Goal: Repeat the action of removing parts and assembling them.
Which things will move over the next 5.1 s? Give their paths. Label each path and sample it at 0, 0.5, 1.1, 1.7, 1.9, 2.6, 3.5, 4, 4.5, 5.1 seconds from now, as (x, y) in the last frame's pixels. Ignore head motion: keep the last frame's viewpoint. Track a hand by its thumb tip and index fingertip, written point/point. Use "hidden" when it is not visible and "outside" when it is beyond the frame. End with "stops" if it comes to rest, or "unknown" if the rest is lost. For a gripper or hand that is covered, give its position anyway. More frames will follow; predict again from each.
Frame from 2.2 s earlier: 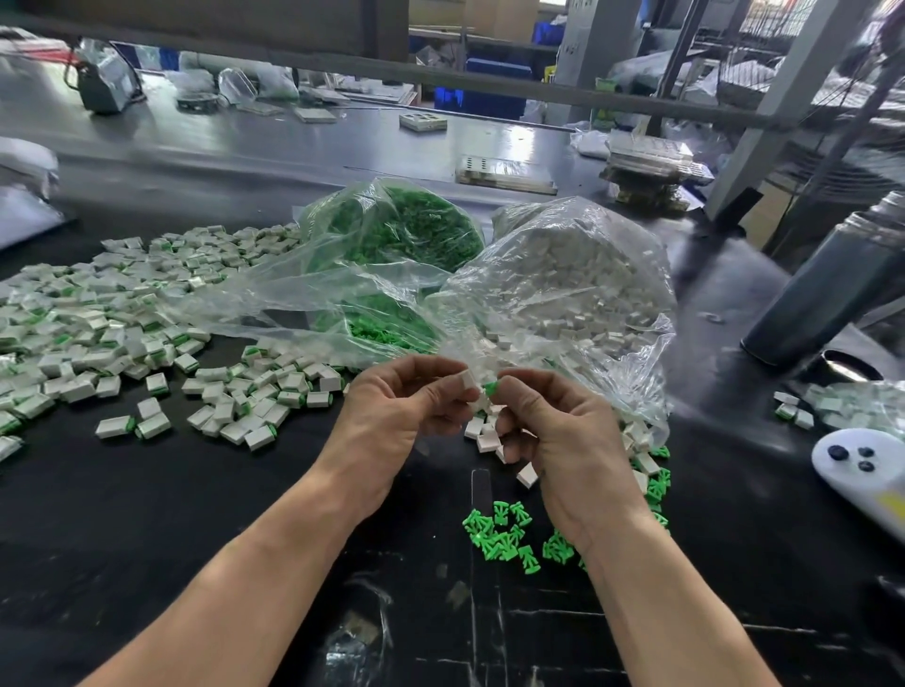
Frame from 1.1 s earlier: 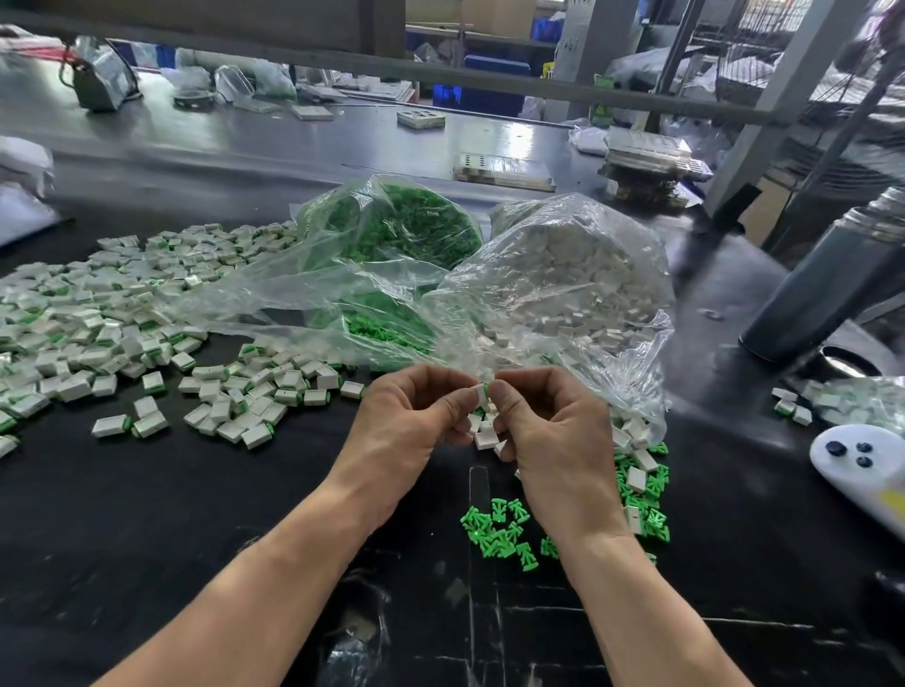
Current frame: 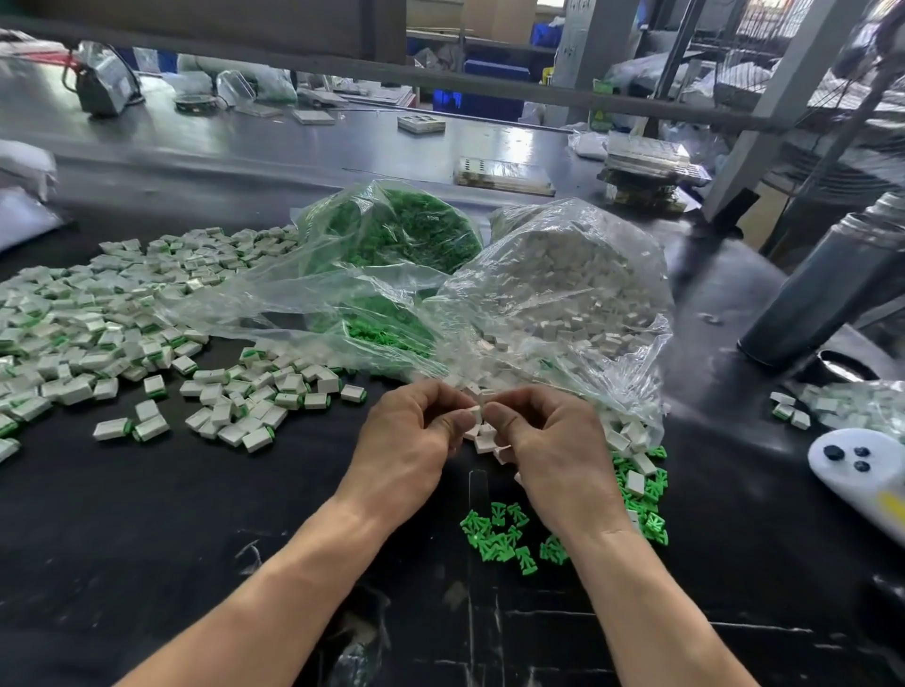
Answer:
white plastic block: (475, 409) (470, 406) (472, 397) (472, 397) (471, 398) (484, 392) (502, 398) hidden hidden (497, 393)
green plastic clip: hidden hidden hidden hidden (479, 399) (492, 392) (507, 398) (508, 401) (506, 401) (504, 393)
left hand: (471, 411)/(476, 414) (462, 406)/(468, 408) (471, 401)/(478, 400) (473, 397)/(478, 390) (473, 403)/(475, 400) (484, 392)/(484, 389) (504, 403)/(501, 404) (511, 409)/(506, 410) (508, 409)/(505, 408) (499, 401)/(495, 398)
right hand: (485, 403)/(485, 407) (483, 403)/(475, 410) (482, 400)/(473, 403) (485, 400)/(477, 402) (486, 399)/(476, 400) (522, 362)/(457, 417) (519, 375)/(458, 396) (518, 387)/(462, 397) (512, 395)/(462, 416) (528, 370)/(469, 413)

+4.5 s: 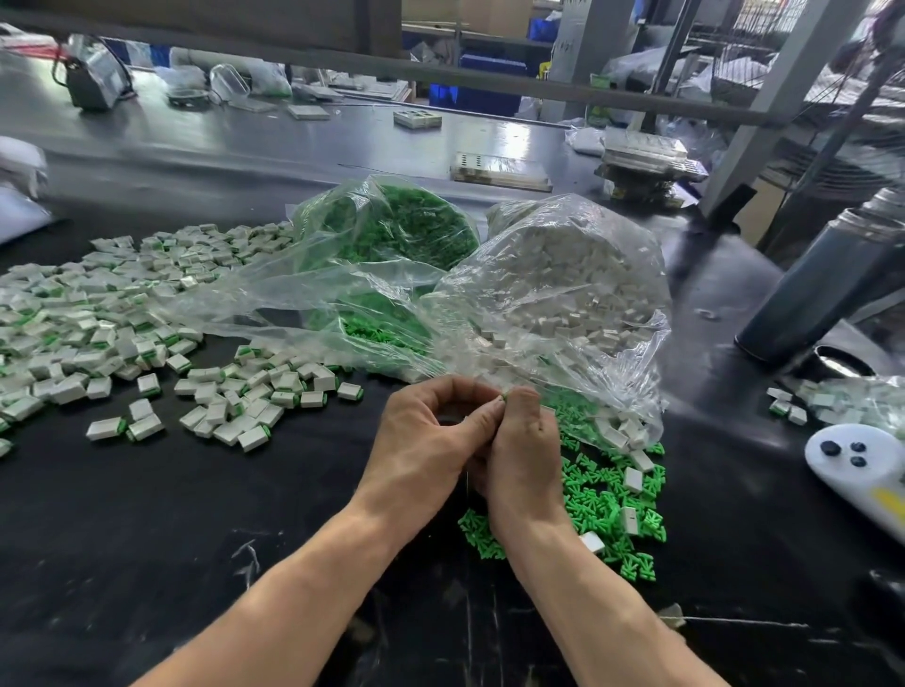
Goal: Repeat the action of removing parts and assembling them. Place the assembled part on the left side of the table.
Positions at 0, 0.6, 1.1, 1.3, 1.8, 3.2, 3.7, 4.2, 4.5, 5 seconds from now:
white plastic block: hidden hidden (470, 425) (470, 425) (470, 425) (459, 442) (449, 432) (449, 416) (462, 400) (471, 394)
left hand: (506, 407)/(503, 405) (497, 398)/(493, 396) (390, 400)/(388, 397) (364, 391)/(363, 391) (429, 410)/(458, 396) (472, 442)/(471, 410) (459, 423)/(459, 423) (459, 417)/(455, 413) (472, 408)/(466, 402) (480, 403)/(477, 393)
right hand: (510, 392)/(460, 413) (526, 367)/(466, 410) (525, 377)/(513, 402) (533, 377)/(523, 404) (533, 407)/(539, 427) (492, 411)/(482, 409) (478, 417)/(469, 415) (474, 415)/(464, 412) (479, 387)/(472, 430) (482, 397)/(475, 410)

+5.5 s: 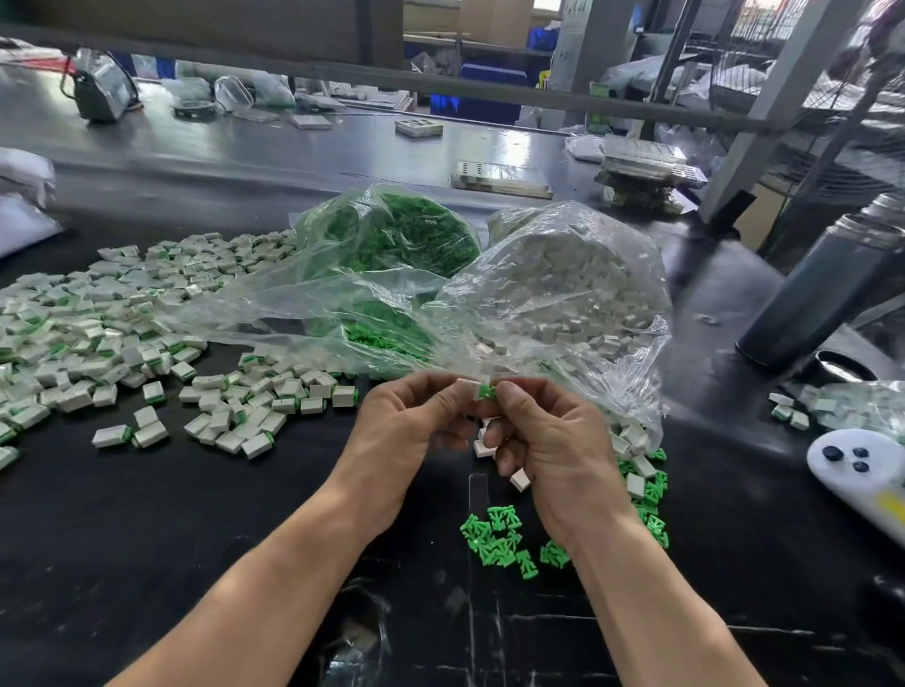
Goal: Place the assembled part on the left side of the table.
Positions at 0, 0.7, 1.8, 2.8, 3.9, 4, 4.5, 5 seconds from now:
white plastic block: (470, 388) (469, 391) (465, 387) (467, 395) (493, 398) (494, 399) (500, 401) hidden
green plastic clip: (486, 391) (485, 395) (478, 390) hidden (502, 399) (503, 402) (509, 401) (512, 407)
left hand: (476, 388)/(484, 388) (477, 398)/(476, 393) (470, 388)/(475, 383) (469, 403)/(479, 406) (496, 406)/(491, 399) (500, 407)/(494, 400) (504, 409)/(507, 405) (512, 414)/(510, 414)
right hand: (497, 389)/(491, 394) (495, 389)/(487, 396) (484, 400)/(479, 392) (487, 405)/(482, 407) (516, 366)/(449, 440) (518, 367)/(453, 431) (519, 369)/(457, 406) (523, 394)/(455, 401)

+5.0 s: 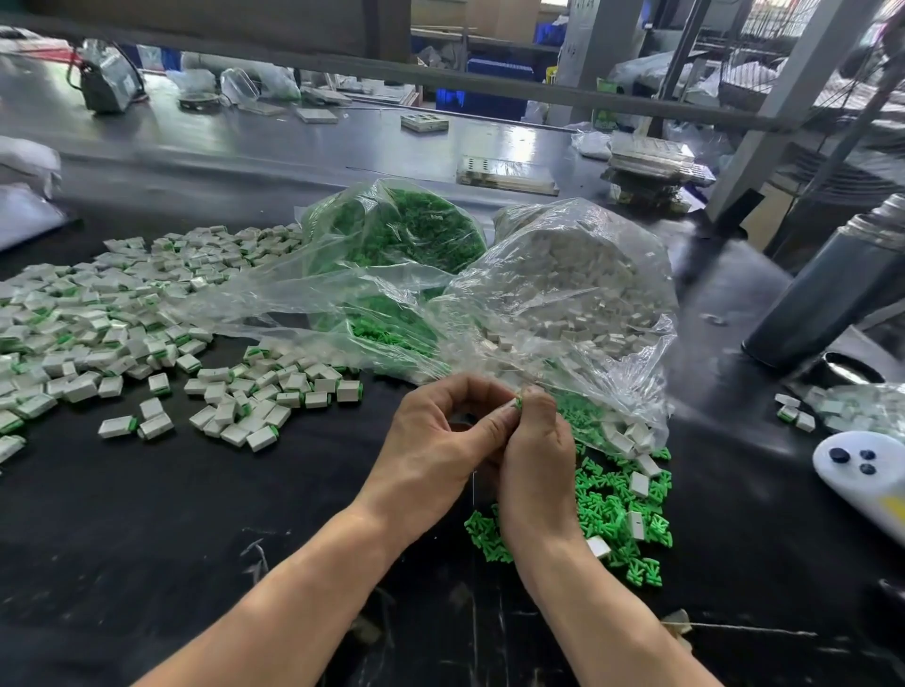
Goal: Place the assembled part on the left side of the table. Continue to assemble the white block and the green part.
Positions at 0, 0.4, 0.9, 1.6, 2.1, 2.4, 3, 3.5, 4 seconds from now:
left hand: (517, 411)/(516, 411) (513, 411)/(510, 408) (517, 409)/(514, 404) (483, 400)/(477, 392) (365, 390)/(366, 386) (346, 383)/(360, 377) (506, 441)/(486, 430) (484, 444)/(472, 440) (482, 431)/(480, 428)
right hand: (529, 390)/(460, 397) (527, 388)/(462, 393) (529, 387)/(468, 396) (488, 390)/(483, 399) (522, 384)/(515, 402) (523, 397)/(523, 412) (555, 433)/(554, 433) (535, 432)/(557, 441) (560, 420)/(563, 434)

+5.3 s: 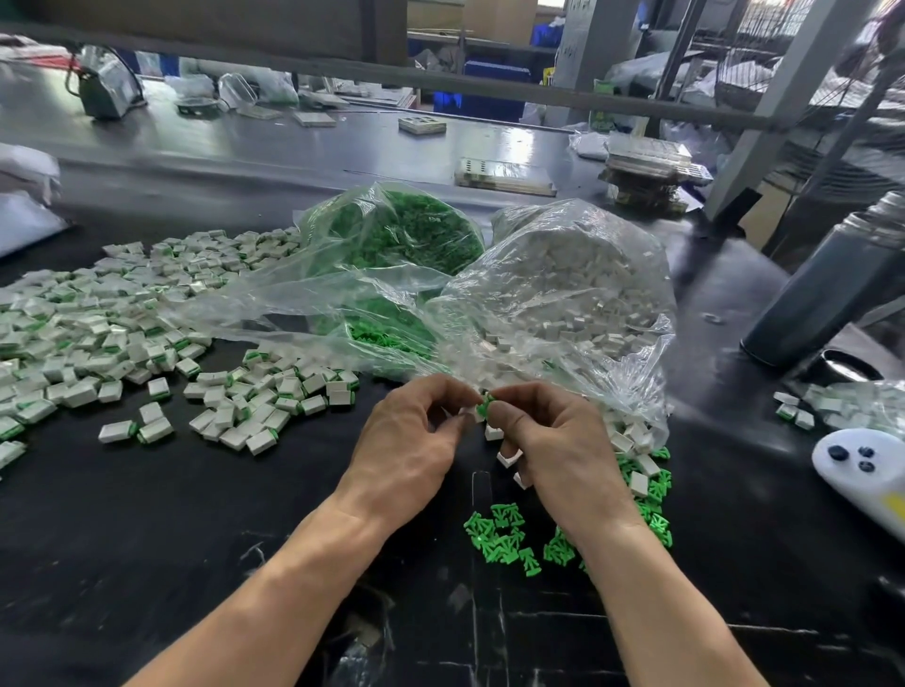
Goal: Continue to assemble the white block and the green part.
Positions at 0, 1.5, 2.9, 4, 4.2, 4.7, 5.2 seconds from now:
right hand: (490, 407)/(487, 403) (483, 410)/(480, 414) (479, 410)/(477, 412) (476, 424)/(470, 428) (477, 425)/(470, 427) (480, 426)/(472, 431) (484, 409)/(479, 413)

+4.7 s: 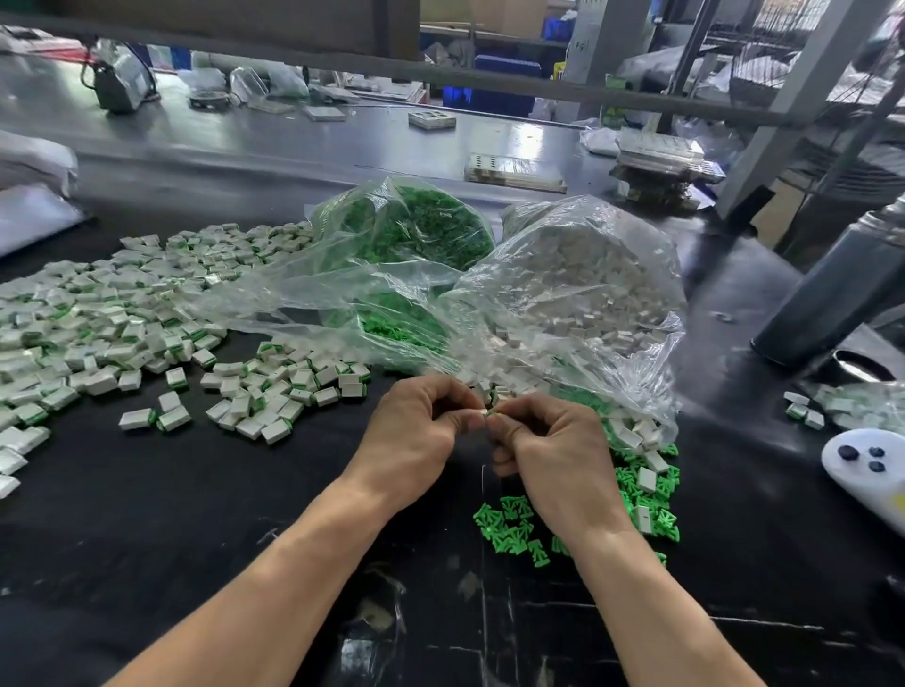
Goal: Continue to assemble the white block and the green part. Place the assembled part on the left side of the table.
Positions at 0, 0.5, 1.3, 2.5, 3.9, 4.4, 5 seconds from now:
white plastic block: (481, 412) (476, 397) (477, 425) (506, 401) (506, 393) (503, 390) (510, 391)
green plastic clip: (487, 402) (488, 396) (484, 425) (515, 399) (515, 393) (510, 390) (519, 391)
left hand: (479, 416)/(481, 413) (471, 400)/(472, 397) (472, 427)/(478, 422) (510, 406)/(511, 404) (502, 398)/(510, 398) (498, 394)/(504, 395) (514, 400)/(516, 396)
right hand: (490, 420)/(483, 424) (494, 403)/(490, 407) (487, 428)/(485, 441) (526, 364)/(473, 425) (530, 368)/(476, 402) (518, 360)/(472, 427) (526, 358)/(490, 409)

